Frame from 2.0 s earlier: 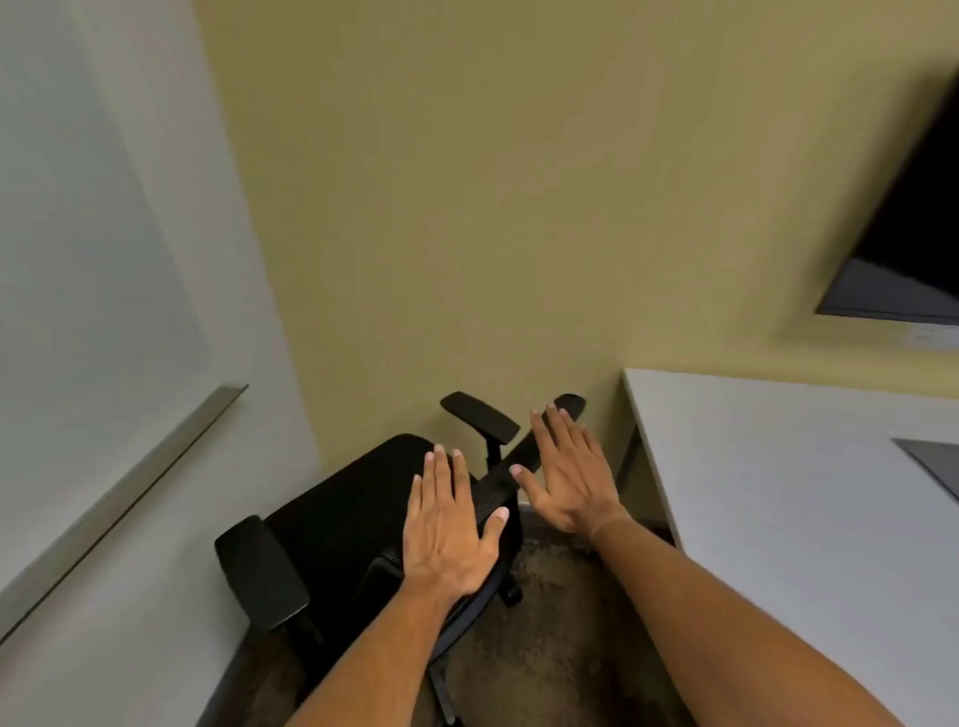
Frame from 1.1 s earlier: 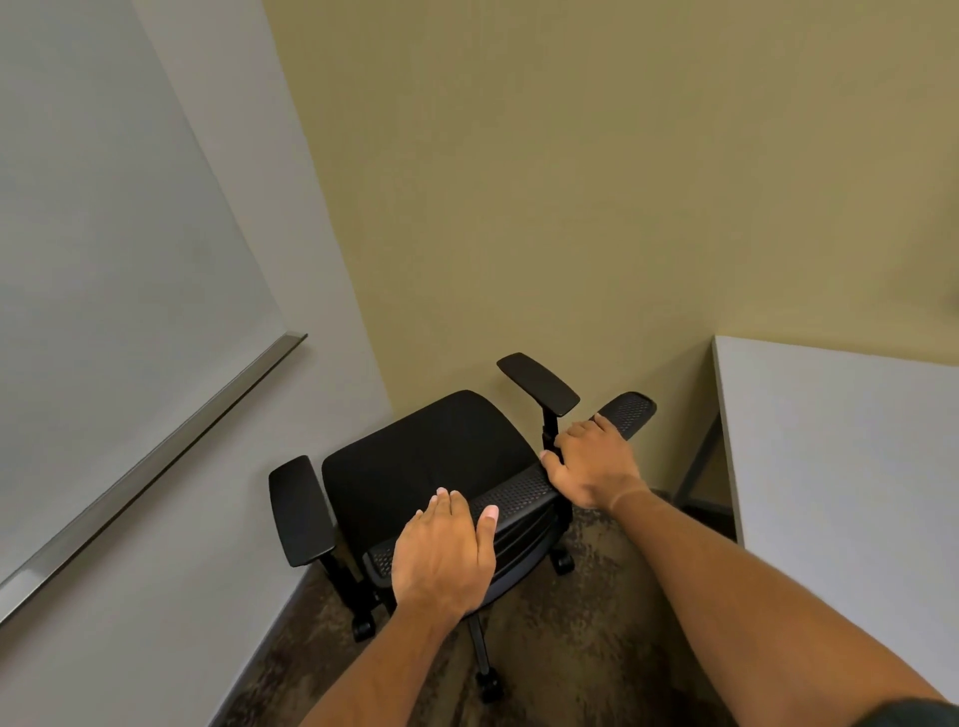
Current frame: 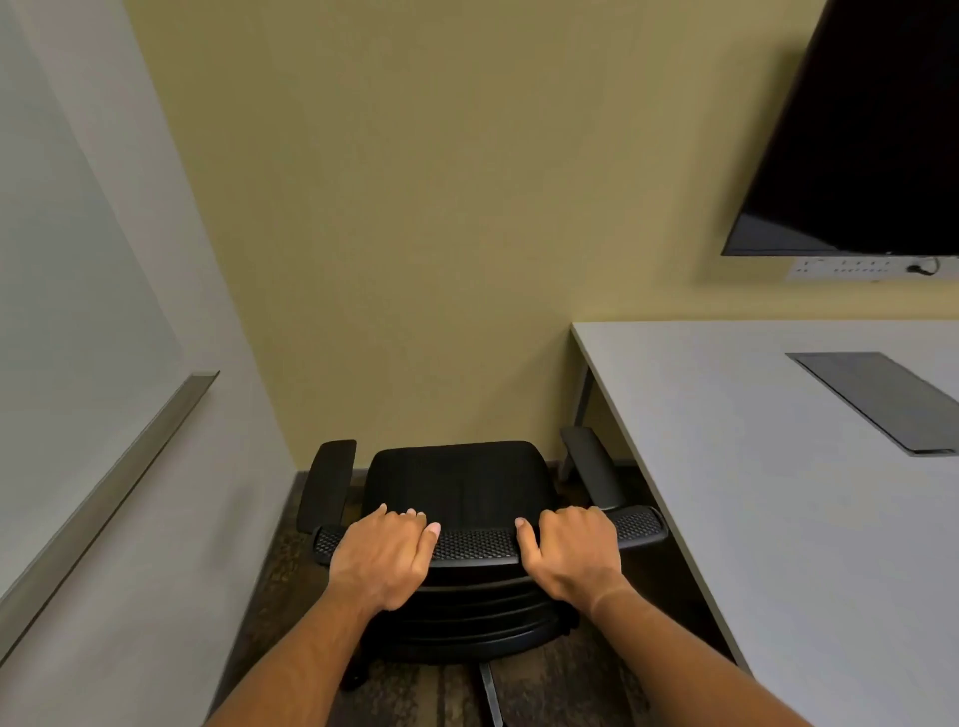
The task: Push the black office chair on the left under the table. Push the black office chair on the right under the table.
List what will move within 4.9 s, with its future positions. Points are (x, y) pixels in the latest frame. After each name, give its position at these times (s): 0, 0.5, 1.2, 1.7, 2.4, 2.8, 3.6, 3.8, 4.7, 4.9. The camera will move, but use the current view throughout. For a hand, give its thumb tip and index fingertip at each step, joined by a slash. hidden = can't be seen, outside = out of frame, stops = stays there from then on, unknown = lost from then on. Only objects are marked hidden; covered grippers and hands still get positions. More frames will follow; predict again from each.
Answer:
black mesh-back office chair: (472, 547) (526, 565) (508, 470) (523, 429) (548, 386) (561, 371) (572, 358) (568, 357) hidden hidden
left hand: (433, 522)/(425, 523) (474, 506)/(469, 479) (493, 414)/(504, 392) (520, 380)/(532, 360) (553, 348)/(571, 328) (571, 337)/(587, 322) (586, 325)/(602, 312) (592, 328)/(608, 310) (853, 559)/(934, 532) outside
right hand: (520, 518)/(552, 556) (555, 529)/(593, 501) (536, 460)/(590, 459) (549, 421)/(598, 424) (574, 377)/(619, 380) (587, 361)/(631, 357) (594, 340)/(639, 341) (591, 339)/(639, 341) (862, 604)/outside outside

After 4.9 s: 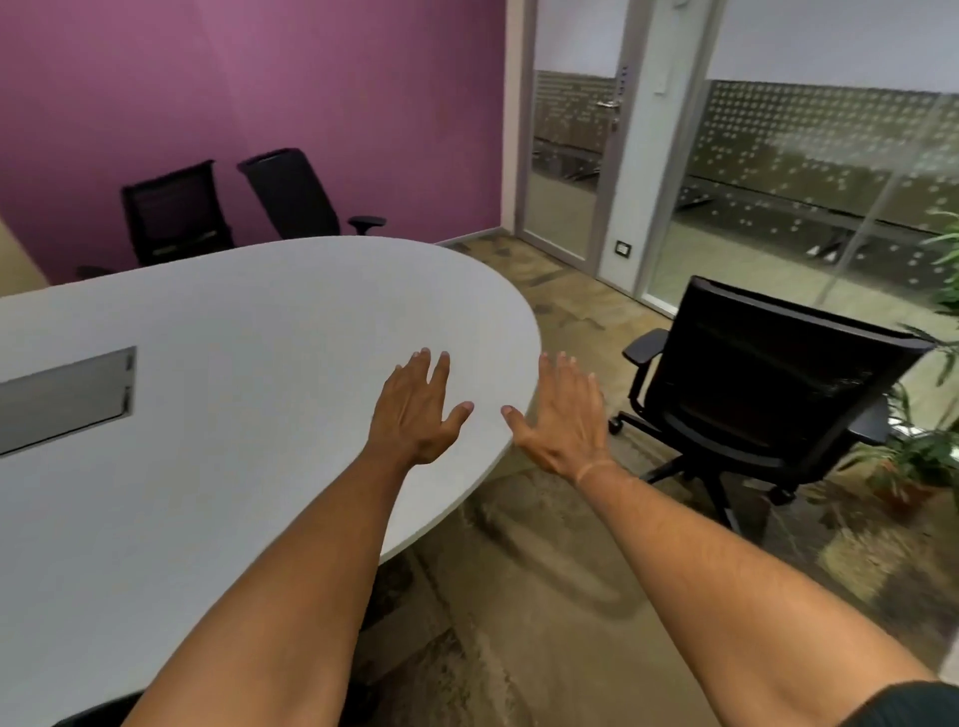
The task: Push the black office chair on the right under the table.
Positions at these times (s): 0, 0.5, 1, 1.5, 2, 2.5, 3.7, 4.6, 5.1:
black padded office chair: (764, 397) (764, 397) (764, 397) (746, 382) (744, 395) (731, 422) (633, 485) (575, 498) (548, 497)
left hand: (468, 398)/(441, 348) (670, 345)/(654, 303) (750, 293)/(741, 268) (736, 294)/(732, 275) (743, 308)/(730, 294) (735, 341)/(718, 324) (653, 444)/(613, 424) (586, 469)/(545, 463) (555, 463)/(508, 448)
right hand: (506, 403)/(550, 350) (703, 358)/(751, 326) (811, 313)/(856, 298) (828, 319)/(857, 311) (842, 333)/(863, 325) (838, 363)/(843, 345) (751, 434)/(728, 401) (662, 418)/(634, 386) (625, 407)/(595, 375)

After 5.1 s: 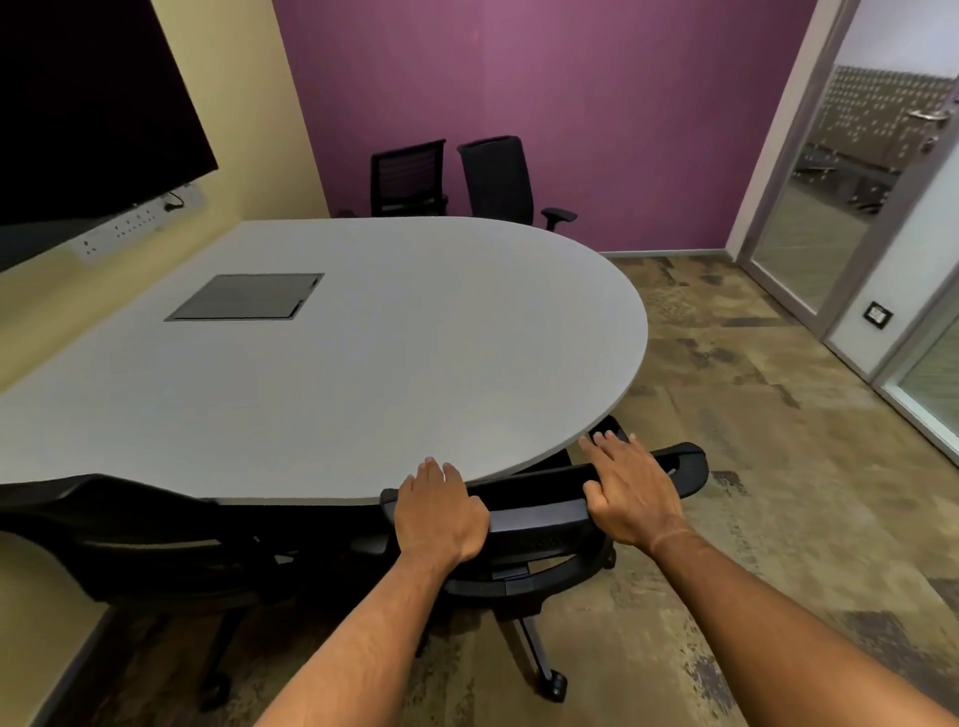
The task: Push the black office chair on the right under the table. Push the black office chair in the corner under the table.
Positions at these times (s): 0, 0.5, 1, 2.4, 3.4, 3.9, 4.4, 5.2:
black padded office chair: (524, 537) (550, 522) (556, 524) (499, 489) (487, 540) (487, 540) hidden hidden
left hand: (468, 493)/(445, 458) (480, 488)/(454, 448) (486, 488)/(456, 453) (434, 448)/(397, 408) (633, 300)/(609, 255) (691, 235)/(669, 201) (683, 185)/(663, 161) (649, 152)/(632, 136)
right hand: (590, 479)/(584, 432) (595, 461)/(582, 418) (601, 460)/(588, 417) (521, 424)/(530, 379) (685, 302)/(713, 262) (738, 234)/(763, 201) (721, 187)/(739, 159) (681, 150)/(686, 129)

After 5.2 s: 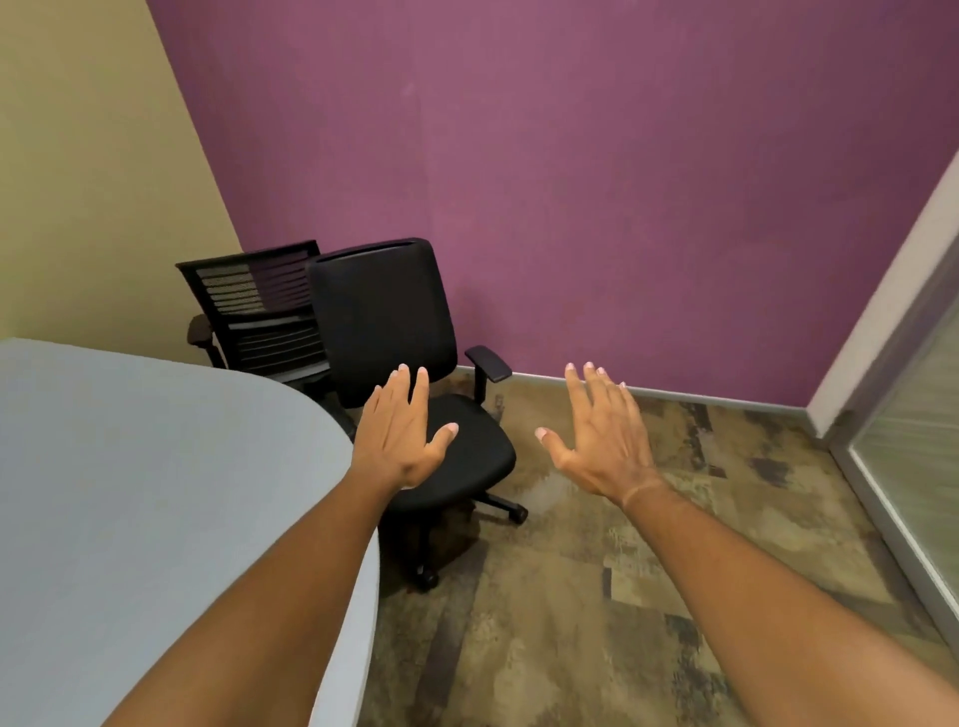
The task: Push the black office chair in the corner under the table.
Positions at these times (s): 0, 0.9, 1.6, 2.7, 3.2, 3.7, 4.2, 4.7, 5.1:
black padded office chair: (408, 375) (408, 375) (408, 375) (395, 355) (426, 351) (465, 353) (469, 374) (464, 392) (464, 382)
left hand: (452, 419)/(420, 365) (445, 288)/(418, 265) (402, 273)/(374, 260) (383, 270)/(354, 264) (409, 270)/(382, 262) (458, 268)/(432, 257) (504, 264)/(474, 260) (534, 280)/(494, 274) (530, 283)/(492, 280)
right hand: (540, 427)/(574, 362) (495, 288)/(505, 257) (441, 270)/(442, 246) (393, 244)/(395, 236) (433, 246)/(443, 235) (482, 248)/(503, 253) (476, 251)/(473, 243) (477, 272)/(467, 269) (482, 267)/(473, 268)

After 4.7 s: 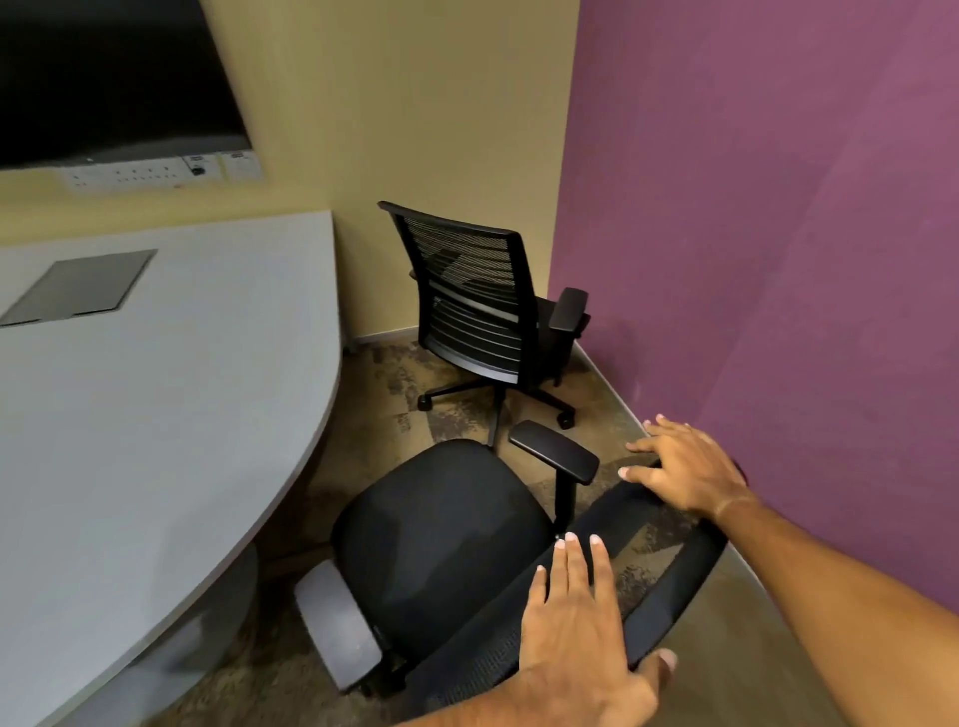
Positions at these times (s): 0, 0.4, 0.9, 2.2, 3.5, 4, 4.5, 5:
black padded office chair: (509, 585) (509, 577) (501, 585) (407, 556) (350, 521) (355, 508) (367, 478) (359, 494)
left hand: (668, 649)/(596, 527) (653, 643)/(590, 530) (655, 643)/(558, 534) (484, 522)/(409, 507) (371, 431)/(295, 442) (380, 409)/(304, 421) (361, 421)/(288, 463) (319, 450)/(244, 480)
right hand: (616, 470)/(623, 439) (630, 470)/(624, 451) (653, 476)/(643, 454) (508, 415)/(500, 397) (367, 374)/(350, 359) (371, 365)/(346, 352) (391, 374)/(353, 360) (368, 394)/(339, 376)

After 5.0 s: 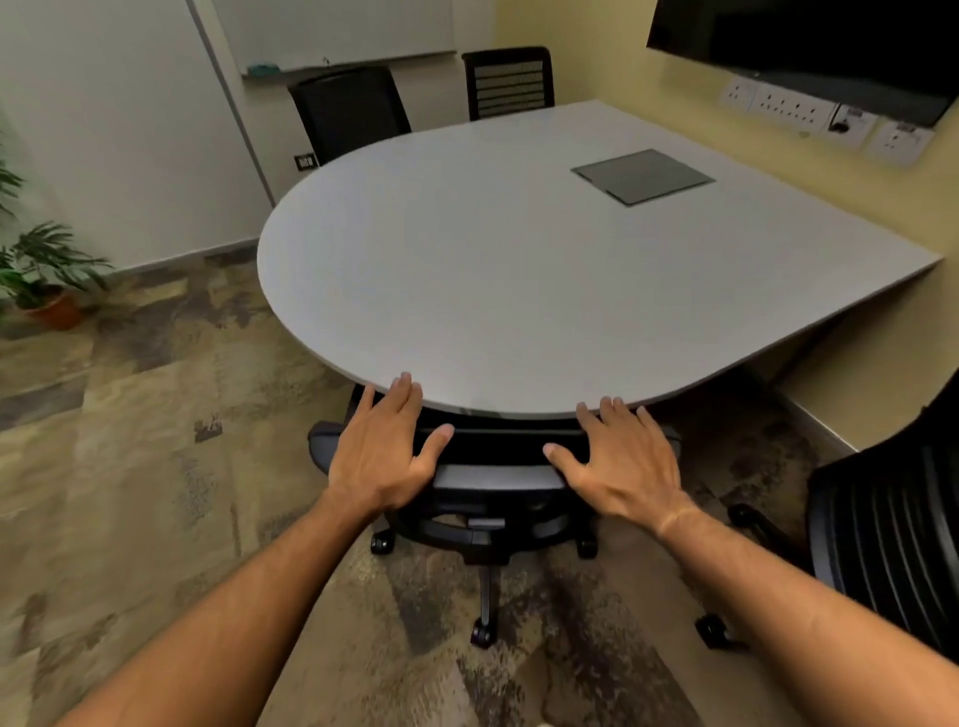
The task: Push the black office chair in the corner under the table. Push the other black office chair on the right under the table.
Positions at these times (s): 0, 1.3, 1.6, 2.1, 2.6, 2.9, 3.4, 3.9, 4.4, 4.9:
black padded office chair: (487, 487) (527, 438) (544, 431) (581, 450) (600, 454) (600, 454) hidden hidden hidden hidden
black mesh-back office chair: (892, 525) (892, 525) (892, 525) (892, 525) (892, 525) (892, 525) (892, 525) outside outside outside
left hand: (448, 426)/(416, 380) (483, 388)/(446, 334) (496, 381)/(461, 325) (530, 378)/(491, 318) (774, 341)/(745, 275) (872, 336)/(864, 278) outside outside outside/(958, 361) outside
right hand: (550, 444)/(583, 402) (599, 395)/(616, 357) (608, 382)/(624, 340) (668, 379)/(700, 326) (887, 375)/outside outside outside outside outside outside

